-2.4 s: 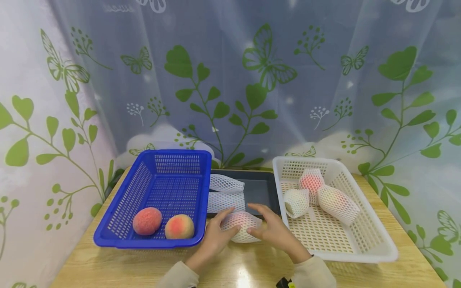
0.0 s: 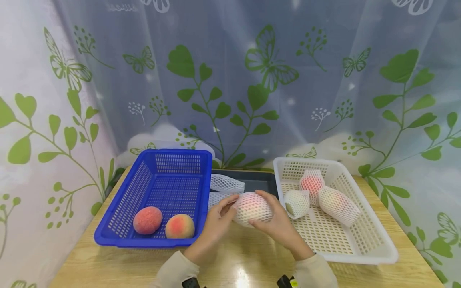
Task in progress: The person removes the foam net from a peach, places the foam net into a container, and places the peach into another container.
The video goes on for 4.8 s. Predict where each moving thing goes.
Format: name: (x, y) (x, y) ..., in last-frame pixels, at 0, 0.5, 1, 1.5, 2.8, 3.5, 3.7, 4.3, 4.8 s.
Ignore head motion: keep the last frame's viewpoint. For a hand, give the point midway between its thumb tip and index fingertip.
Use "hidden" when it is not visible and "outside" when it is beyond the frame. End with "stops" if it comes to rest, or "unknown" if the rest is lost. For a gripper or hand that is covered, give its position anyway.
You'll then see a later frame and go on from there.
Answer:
pale yellow peach: (252, 210) (256, 206) (255, 206) (246, 205) (213, 189) (171, 180) (162, 183) (153, 194) (154, 199)
white foam net: (252, 210) (256, 206) (256, 206) (252, 206) (249, 185) (232, 180) (228, 188) (225, 200) (226, 201)
left hand: (238, 197) (234, 196) (237, 201) (236, 203) (213, 186) (173, 175) (163, 178) (155, 190) (157, 195)
right hand: (251, 202) (257, 199) (257, 199) (256, 199) (262, 179) (245, 177) (240, 185) (237, 193) (238, 194)

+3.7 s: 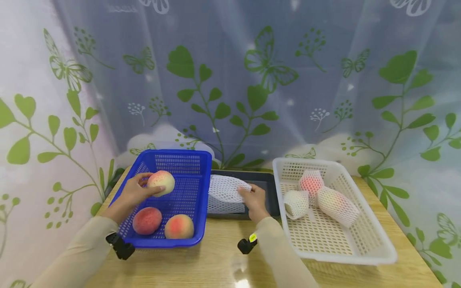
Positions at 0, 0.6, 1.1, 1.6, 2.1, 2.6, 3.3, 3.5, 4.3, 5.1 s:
pale yellow peach: (161, 183) (153, 194) (153, 199) stops
white foam net: (228, 189) (224, 201) (225, 201) stops
left hand: (162, 178) (154, 190) (157, 196) (157, 194) (157, 193) (155, 190) (172, 184) (184, 184) (228, 195) (267, 212)
right hand: (239, 185) (237, 194) (237, 195) (237, 195) (237, 193) (236, 186) (245, 173) (254, 170) (291, 174) (297, 192)

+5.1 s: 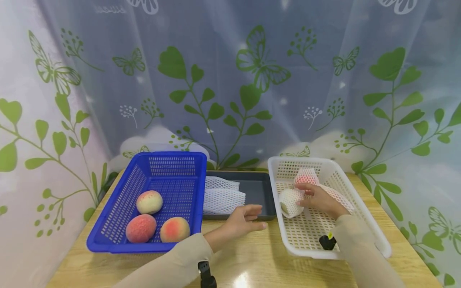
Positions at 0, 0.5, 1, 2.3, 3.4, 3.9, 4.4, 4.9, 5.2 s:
pink-orange peach: (291, 202) (291, 201) (290, 200) (291, 200) (295, 192) (284, 193) (266, 199) (251, 203) (246, 205)
white foam net: (291, 203) (291, 202) (290, 202) (290, 201) (294, 193) (283, 195) (265, 201) (250, 205) (245, 207)
left hand: (263, 211) (275, 216) (280, 218) (280, 219) (277, 217) (264, 201) (253, 196) (240, 194) (240, 197)
right hand: (292, 191) (287, 194) (285, 194) (286, 194) (289, 186) (279, 188) (263, 193) (250, 197) (246, 200)

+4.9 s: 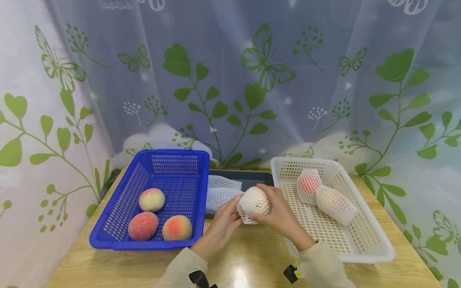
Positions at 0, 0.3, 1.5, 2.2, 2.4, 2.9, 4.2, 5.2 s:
pink-orange peach: (255, 203) (250, 205) (243, 230) stops
white foam net: (254, 205) (249, 207) (241, 230) stops
left hand: (243, 194) (243, 196) (240, 218) (232, 216) (233, 217) (234, 217) (235, 216) (233, 194)
right hand: (253, 197) (249, 199) (245, 223) (246, 223) (246, 222) (247, 220) (249, 219) (266, 197)

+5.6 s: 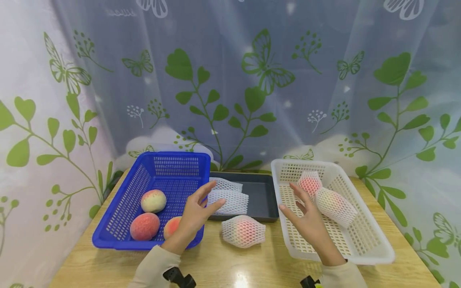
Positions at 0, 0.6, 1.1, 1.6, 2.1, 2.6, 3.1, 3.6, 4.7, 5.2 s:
pink-orange peach: (243, 231) (243, 231) (243, 231) (243, 231) (243, 231) (243, 231) (242, 231) (243, 230) (246, 218) (250, 214)
white foam net: (243, 231) (243, 231) (243, 231) (243, 231) (243, 231) (243, 231) (241, 231) (242, 230) (245, 218) (248, 214)
left hand: (220, 188) (209, 190) (211, 191) (222, 191) (238, 205) (236, 213) (236, 218) (237, 217) (238, 204) (240, 200)
right hand: (282, 191) (287, 194) (286, 195) (273, 198) (256, 206) (246, 217) (243, 223) (243, 225) (247, 213) (250, 208)

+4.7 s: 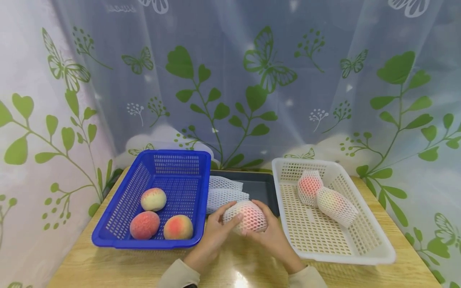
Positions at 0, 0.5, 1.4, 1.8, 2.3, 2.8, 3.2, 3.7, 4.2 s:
pink-orange peach: (246, 218) (250, 213) (261, 208) (260, 208) (247, 209) (241, 207) (230, 199) (198, 190) (180, 191)
white foam net: (246, 218) (249, 213) (260, 208) (259, 208) (252, 210) (249, 208) (250, 199) (252, 177) (241, 172)
left hand: (238, 204) (240, 199) (237, 202) (241, 204) (240, 206) (235, 203) (226, 195) (198, 185) (181, 186)
right hand: (247, 212) (250, 207) (261, 202) (260, 202) (259, 203) (260, 200) (263, 189) (264, 175) (251, 171)

